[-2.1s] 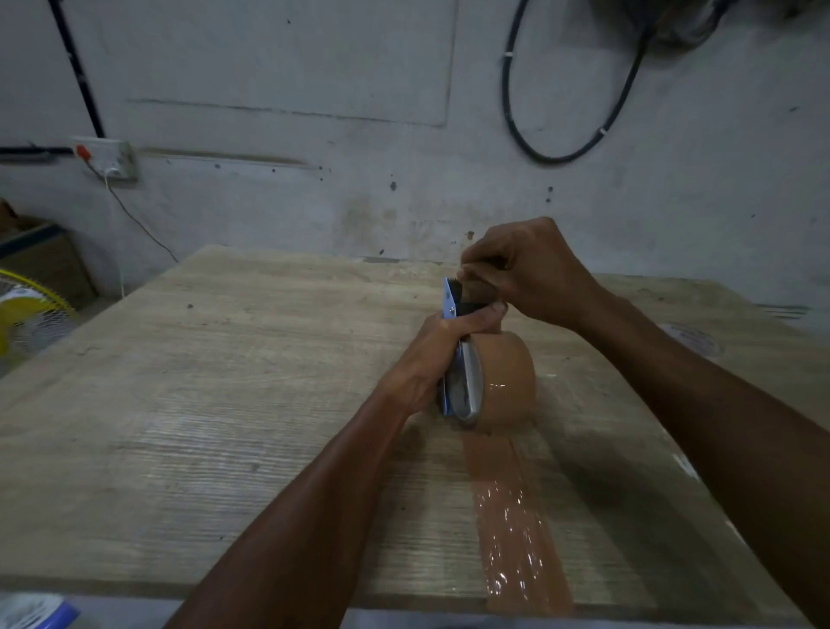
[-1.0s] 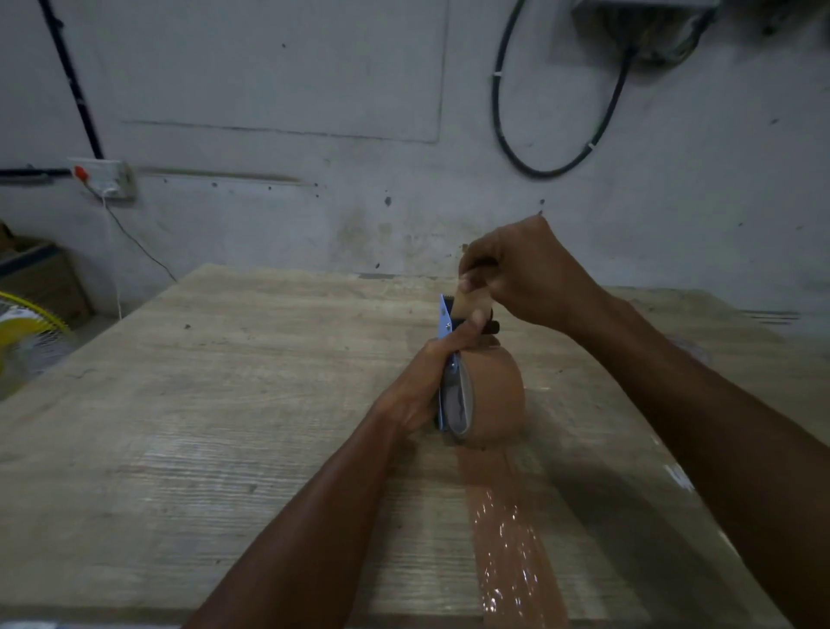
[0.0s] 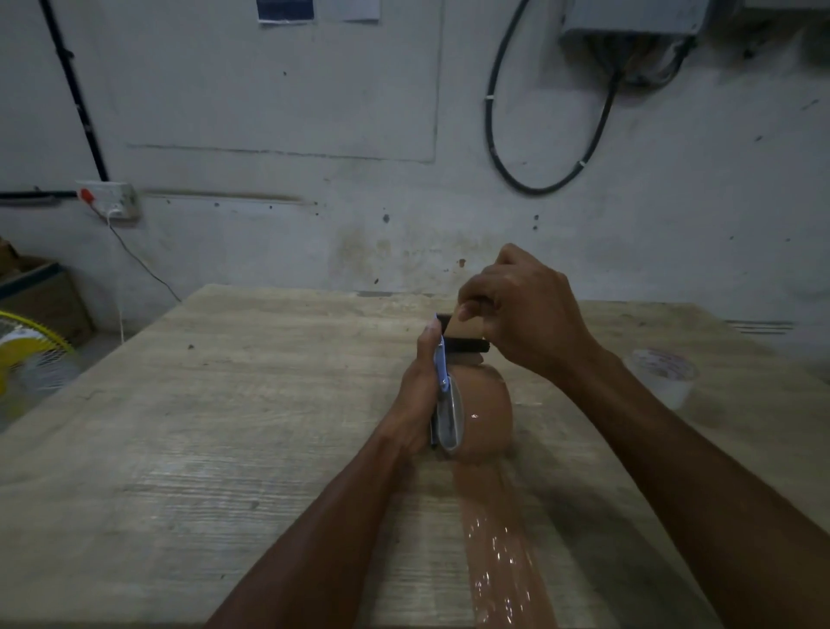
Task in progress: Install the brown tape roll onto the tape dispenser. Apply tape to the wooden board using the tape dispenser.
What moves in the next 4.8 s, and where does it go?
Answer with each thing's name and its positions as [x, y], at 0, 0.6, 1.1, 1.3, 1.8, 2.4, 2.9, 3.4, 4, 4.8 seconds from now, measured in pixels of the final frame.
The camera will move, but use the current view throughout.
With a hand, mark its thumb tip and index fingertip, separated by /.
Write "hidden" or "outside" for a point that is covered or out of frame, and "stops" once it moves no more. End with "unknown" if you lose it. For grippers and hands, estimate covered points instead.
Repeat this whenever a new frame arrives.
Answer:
blue tape dispenser with brown tape roll: [468, 394] [468, 388] [468, 364] [467, 355] [500, 353] [546, 399] [545, 526] [553, 606] [535, 593] [543, 610]
left hand: [435, 324]/[474, 350] [442, 310]/[460, 335] [428, 319]/[462, 341] [438, 316]/[454, 333] [436, 285]/[465, 321] [514, 301]/[523, 311] [496, 417]/[490, 423] [491, 457]/[477, 468] [500, 458]/[465, 450] [531, 461]/[532, 424]
right hand: [466, 314]/[466, 314] [521, 373]/[525, 370] [430, 418]/[446, 380] [446, 373]/[470, 349] [497, 344]/[490, 359] [554, 386]/[538, 414] [547, 481]/[533, 518] [537, 554]/[522, 581] [522, 544]/[516, 572] [522, 534]/[501, 552]

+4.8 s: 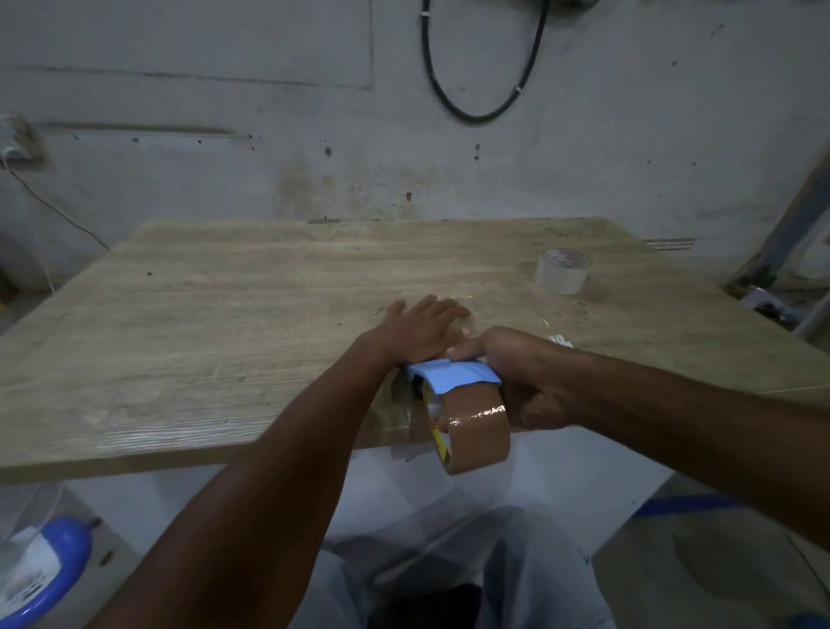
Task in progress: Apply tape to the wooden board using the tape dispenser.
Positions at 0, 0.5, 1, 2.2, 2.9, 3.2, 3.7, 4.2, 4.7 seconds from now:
blue tape dispenser with brown tape roll: [462, 407] [461, 421] [460, 438] [482, 503] [482, 511] [483, 517] stops
left hand: [461, 334]/[463, 310] [459, 336]/[463, 307] [459, 326]/[464, 309] [485, 348]/[472, 318] [497, 366]/[482, 330] stops

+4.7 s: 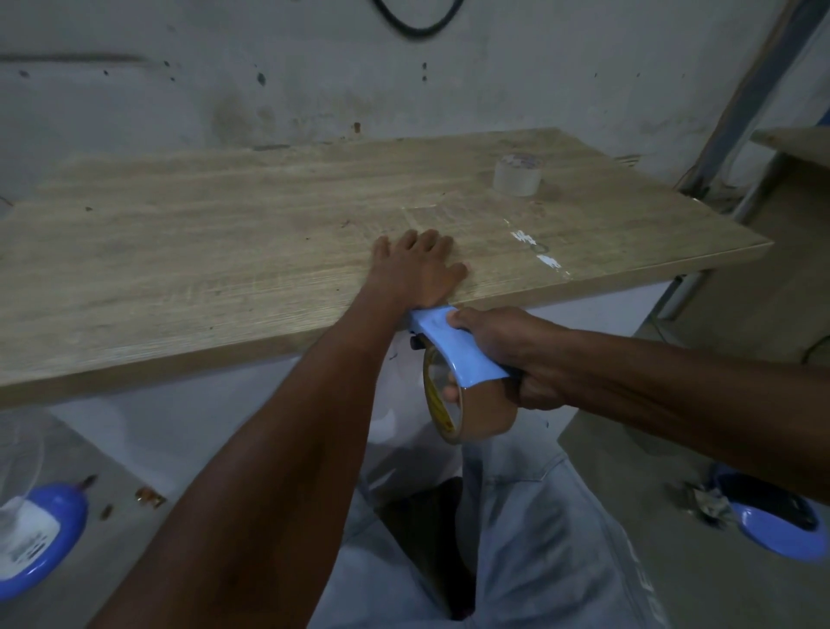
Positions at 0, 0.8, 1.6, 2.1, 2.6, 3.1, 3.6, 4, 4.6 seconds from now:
blue tape dispenser with brown tape roll: [464, 372] [462, 400] [570, 289] [479, 188] [431, 180] stops
left hand: [465, 262]/[447, 234] [467, 262]/[442, 226] [466, 271]/[423, 231] [424, 227]/[399, 213] [383, 213]/[353, 203] [374, 213]/[349, 205] [371, 219]/[347, 213] [370, 218]/[349, 214] [372, 206]/[341, 174]
right hand: [441, 317]/[450, 352] [436, 344]/[435, 379] [540, 240]/[538, 280] [460, 190]/[476, 195] [426, 202]/[433, 201] [429, 209]/[433, 195] [426, 210]/[436, 209] [426, 211]/[435, 208] [422, 203]/[431, 179]

